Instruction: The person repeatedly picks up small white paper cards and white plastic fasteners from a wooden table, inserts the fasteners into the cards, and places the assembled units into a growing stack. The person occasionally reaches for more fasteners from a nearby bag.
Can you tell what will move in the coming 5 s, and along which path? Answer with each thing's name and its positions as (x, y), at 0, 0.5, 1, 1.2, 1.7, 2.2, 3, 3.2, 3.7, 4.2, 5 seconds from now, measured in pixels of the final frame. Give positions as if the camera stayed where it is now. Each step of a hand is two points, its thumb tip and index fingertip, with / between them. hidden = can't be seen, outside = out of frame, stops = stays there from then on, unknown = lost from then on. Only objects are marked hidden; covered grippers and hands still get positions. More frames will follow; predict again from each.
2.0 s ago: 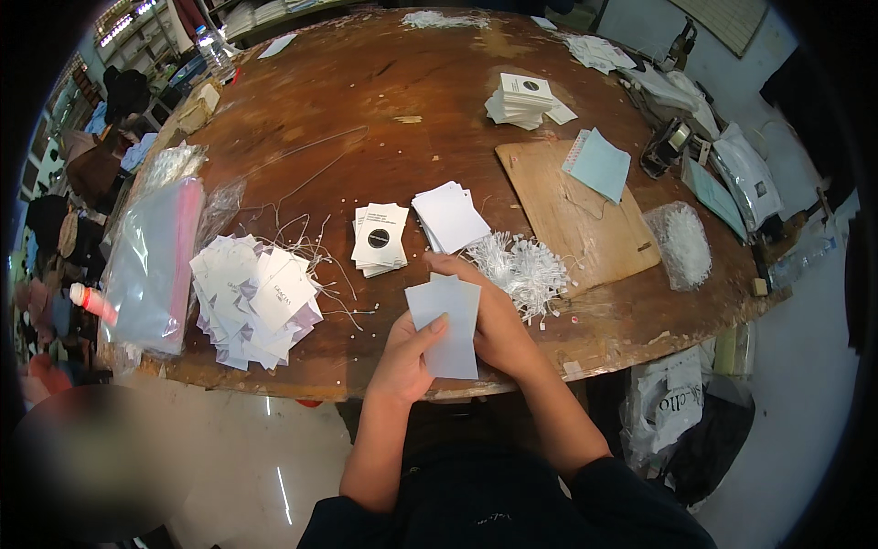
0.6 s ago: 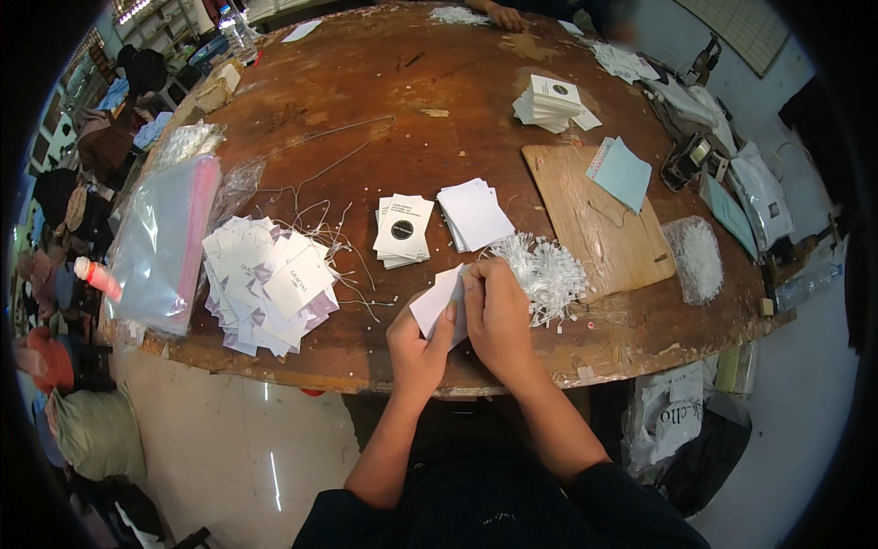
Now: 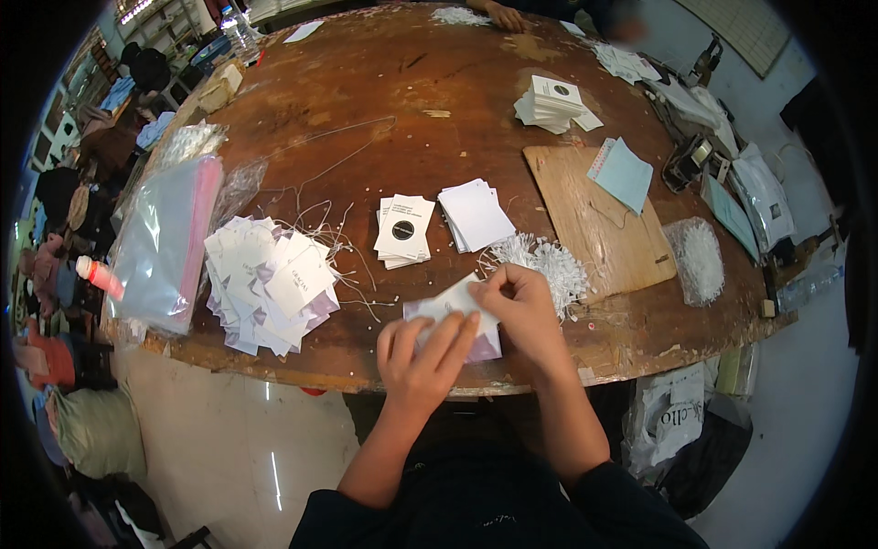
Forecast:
pair of white tag cards: (456, 316) (303, 269) (303, 284) stops
printed card with black circle: (402, 228) (402, 228) (402, 228) (402, 228) (403, 222) (380, 206) (432, 262) (443, 254) (469, 236) (471, 241) (471, 259)
plain white card: (479, 214) (479, 214) (479, 214) (479, 214) (474, 208) (473, 200) (447, 230) (445, 245) (466, 277) (465, 282) (461, 297)
bundle of white string fasteners: (543, 273) (553, 267) (586, 271) stops
left hand: (452, 333)/(464, 314) (326, 284)/(298, 261) (417, 257)/(387, 235) (423, 242)/(391, 225) (412, 242)/(382, 218) (391, 241)/(385, 218) (410, 241)/(413, 215) (426, 238)/(432, 216) (446, 266)/(452, 250) (443, 269)/(449, 253) (450, 291)/(446, 271)
right hand: (480, 277)/(479, 289) (548, 287)/(549, 274) (479, 246)/(497, 222) (468, 239)/(491, 218) (474, 239)/(492, 219) (474, 239)/(492, 215) (450, 281)/(460, 237) (463, 266)/(482, 235) (485, 247)/(480, 251) (480, 249)/(478, 256) (592, 236)/(593, 235)

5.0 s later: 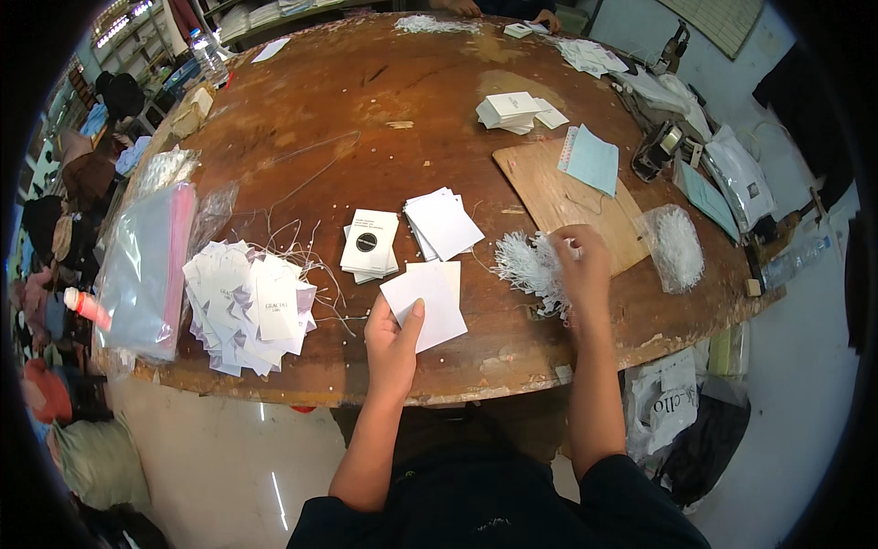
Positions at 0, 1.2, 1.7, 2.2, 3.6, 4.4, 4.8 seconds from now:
printed card with black circle: (436, 268) (485, 305) (426, 266) (405, 270) (266, 295) (262, 304) (262, 304)
plain white card: (427, 306) (453, 330) (410, 305) (409, 305) hidden hidden hidden
white string fastener: (567, 248) hidden (480, 271) (431, 274) hidden hidden hidden
left hand: (419, 301)/(415, 281) (442, 323)/(442, 292) (401, 300)/(393, 279) (407, 306)/(399, 285) (282, 310)/(272, 290) (386, 254)/(357, 231) (379, 242)/(348, 222)
right hand: (561, 234)/(562, 232) (448, 295)/(439, 283) (529, 242)/(528, 264) (435, 276)/(437, 277) (442, 219)/(457, 215) (443, 247)/(460, 227) (442, 246)/(459, 231)

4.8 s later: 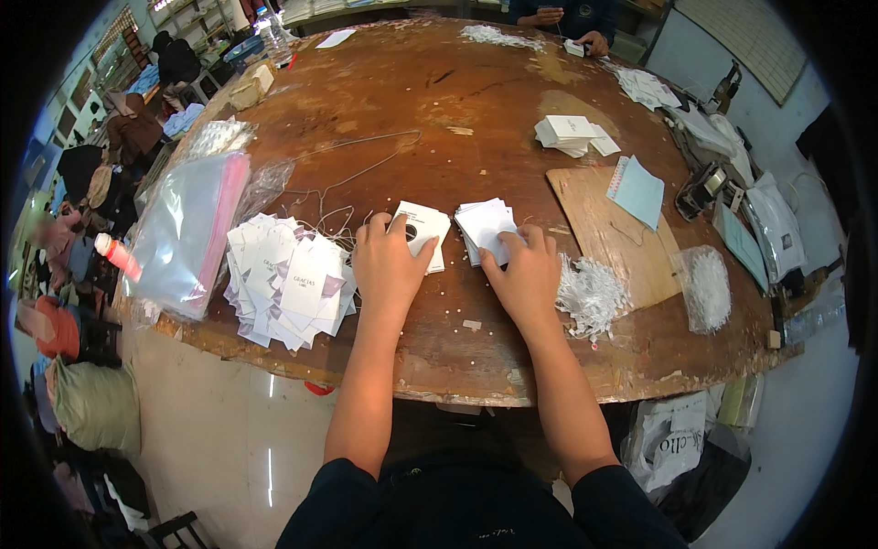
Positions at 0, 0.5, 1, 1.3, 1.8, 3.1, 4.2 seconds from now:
printed card with black circle: (417, 228) (408, 218) (419, 243) (419, 286) hidden (487, 248) (484, 255)
plain white card: (487, 226) (487, 225) (466, 224) (439, 256) (442, 278) (461, 282) (465, 296)
left hand: (428, 241)/(400, 216) (422, 232)/(392, 205) (412, 251)/(404, 233) (406, 264)/(416, 247) (435, 268)/(437, 244) (436, 276)/(453, 265) (451, 288)/(461, 272)
right hand: (488, 254)/(505, 241) (490, 250)/(506, 239) (472, 271)/(489, 236) (438, 303)/(457, 256) (465, 280)/(474, 274) (500, 263)/(491, 266) (488, 269)/(487, 261)

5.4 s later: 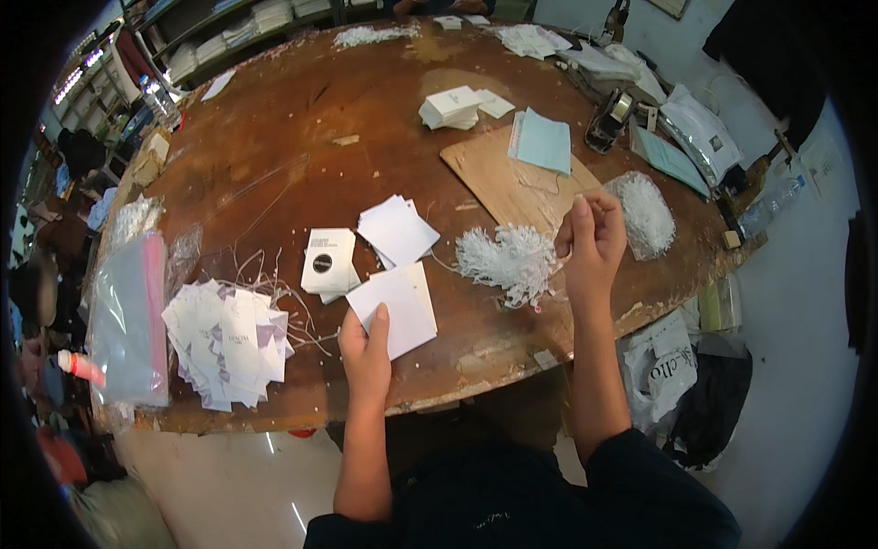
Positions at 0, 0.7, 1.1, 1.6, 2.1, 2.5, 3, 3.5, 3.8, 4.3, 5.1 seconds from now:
printed card with black circle: (418, 281) (439, 301) (376, 276) (368, 286) (359, 297) (352, 306) (239, 327) (237, 331) (254, 360) stops
plain white card: (392, 313) (411, 327) (360, 312) (373, 314) (378, 312) (404, 327) hidden hidden hidden hidden hidden
printed card with black circle: (327, 261) (327, 261) (327, 261) (327, 261) (327, 261) (327, 261) (327, 261) (324, 252) (333, 299) (351, 309) (326, 280)
plain white card: (401, 231) (401, 231) (401, 231) (401, 231) (401, 231) (401, 231) (401, 231) (401, 231) (401, 231) (392, 230) (353, 301)
white string fastener: (571, 231) (478, 258) (419, 276) (385, 268) (390, 272) hidden hidden hidden hidden hidden hidden
left hand: (381, 306)/(380, 287) (395, 319)/(405, 299) (347, 308)/(350, 291) (363, 312)/(364, 300) (376, 318)/(369, 301) (388, 333)/(392, 311) (279, 348)/(269, 327) (299, 326)/(271, 312) (322, 305)/(322, 289) (342, 312)/(342, 300) (337, 313)/(335, 290)
right hand: (562, 200)/(559, 195) (411, 290)/(403, 285) (448, 256)/(440, 268) (396, 280)/(397, 277) (388, 282)/(394, 280) (392, 281)/(392, 294) (342, 237)/(354, 232) (332, 282)/(336, 241) (356, 315)/(349, 264) (406, 262)/(425, 237) (380, 344)/(380, 300)

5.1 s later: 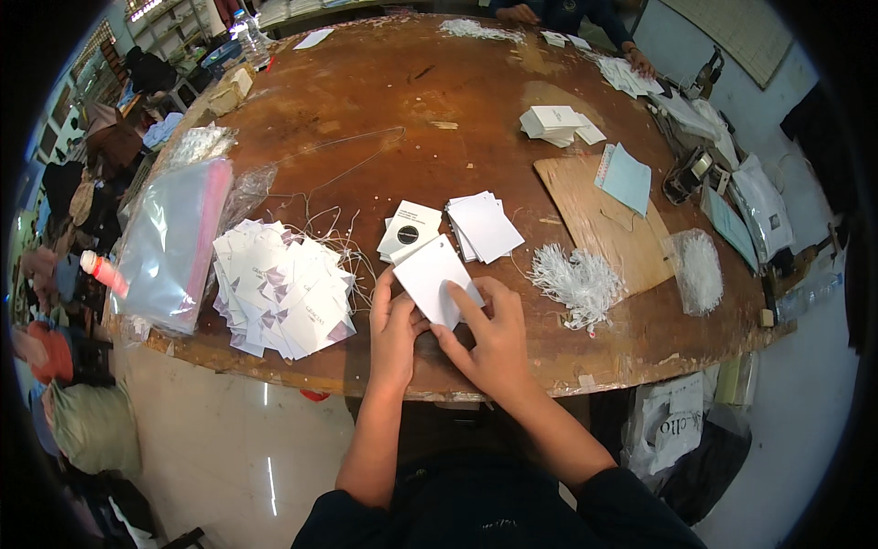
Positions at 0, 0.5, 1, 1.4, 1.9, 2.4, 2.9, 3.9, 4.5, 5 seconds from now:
printed card with black circle: (406, 253) (421, 255) (436, 257) (447, 261) (461, 266) (475, 271) (476, 273) (478, 283) (465, 264) (459, 274)
plain white card: (438, 280) (433, 291) (445, 297) (447, 299) (450, 299) (454, 306) (454, 308) (455, 313) (441, 298) (447, 296)
white string fastener: hidden hidden hidden hidden hidden (579, 259) (603, 246) (475, 287) (498, 279) (466, 264)
left hand: (407, 288)/(407, 265) (417, 285)/(428, 274) (416, 288)/(433, 278) (418, 288)/(435, 279) (423, 291)/(436, 279) (442, 299)/(442, 285) (440, 298)/(440, 287) (442, 303)/(452, 285) (430, 294)/(431, 281) (442, 300)/(438, 280)
right hand: (442, 329)/(456, 286) (460, 289)/(469, 264) (471, 257)/(460, 267) (471, 259)/(461, 269) (463, 266)/(461, 270) (576, 260)/(584, 257) (607, 244)/(602, 244) (471, 298)/(463, 290) (564, 255)/(565, 276) (471, 273)/(474, 269)

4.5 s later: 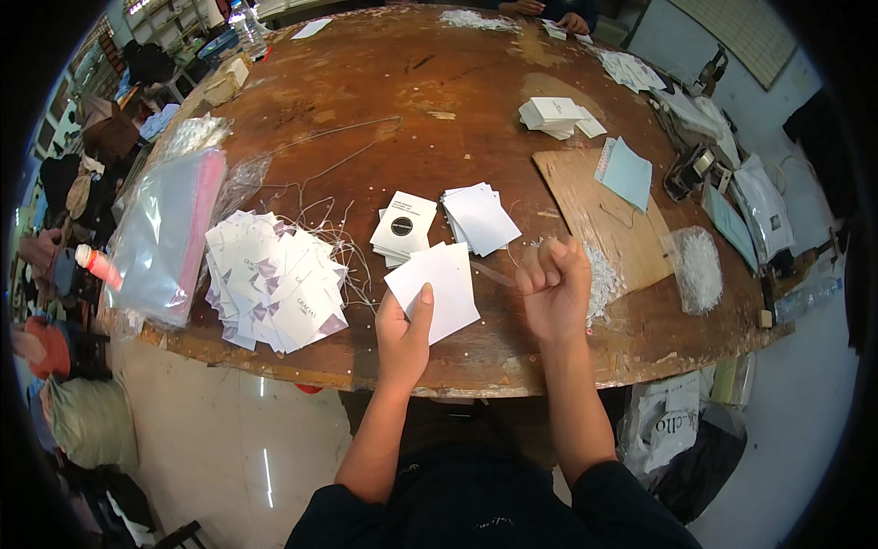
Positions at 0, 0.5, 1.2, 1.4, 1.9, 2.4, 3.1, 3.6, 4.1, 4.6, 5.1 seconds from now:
printed card with black circle: (460, 257) (453, 267) (443, 282) (427, 278) (266, 264) (281, 275) stops
plain white card: (434, 292) (441, 291) (454, 314) (454, 315) hidden hidden hidden hidden hidden hidden hidden
printed card with black circle: (403, 224) (403, 224) (403, 224) (403, 224) (403, 224) (409, 220) (383, 208) (400, 258) (416, 251) (432, 245) (447, 239)
plain white card: (483, 218) (483, 218) (483, 218) (483, 218) (483, 218) (483, 218) (478, 208) (426, 228) (420, 243) (425, 248) (431, 276)
white string fastener: (494, 273) (461, 256) hidden hidden hidden hidden hidden hidden hidden hidden hidden
left hand: (424, 287)/(425, 274) (436, 294)/(432, 273) (435, 308)/(440, 283) (428, 310)/(440, 288) (297, 284)/(279, 261) (423, 243)/(391, 221) (397, 220)/(367, 194) (388, 238)/(405, 213) (400, 239)/(415, 228) (408, 242)/(422, 230) (413, 270)/(422, 256)
right hand: (562, 249)/(563, 271) (466, 266)/(469, 262) (465, 269)/(458, 274) (456, 270)/(457, 282) (481, 220)/(499, 211) (475, 244)/(498, 223) (479, 237)/(497, 221) (428, 273)/(440, 222) (431, 264)/(444, 225) (441, 253)/(452, 221) (544, 242)/(550, 236)

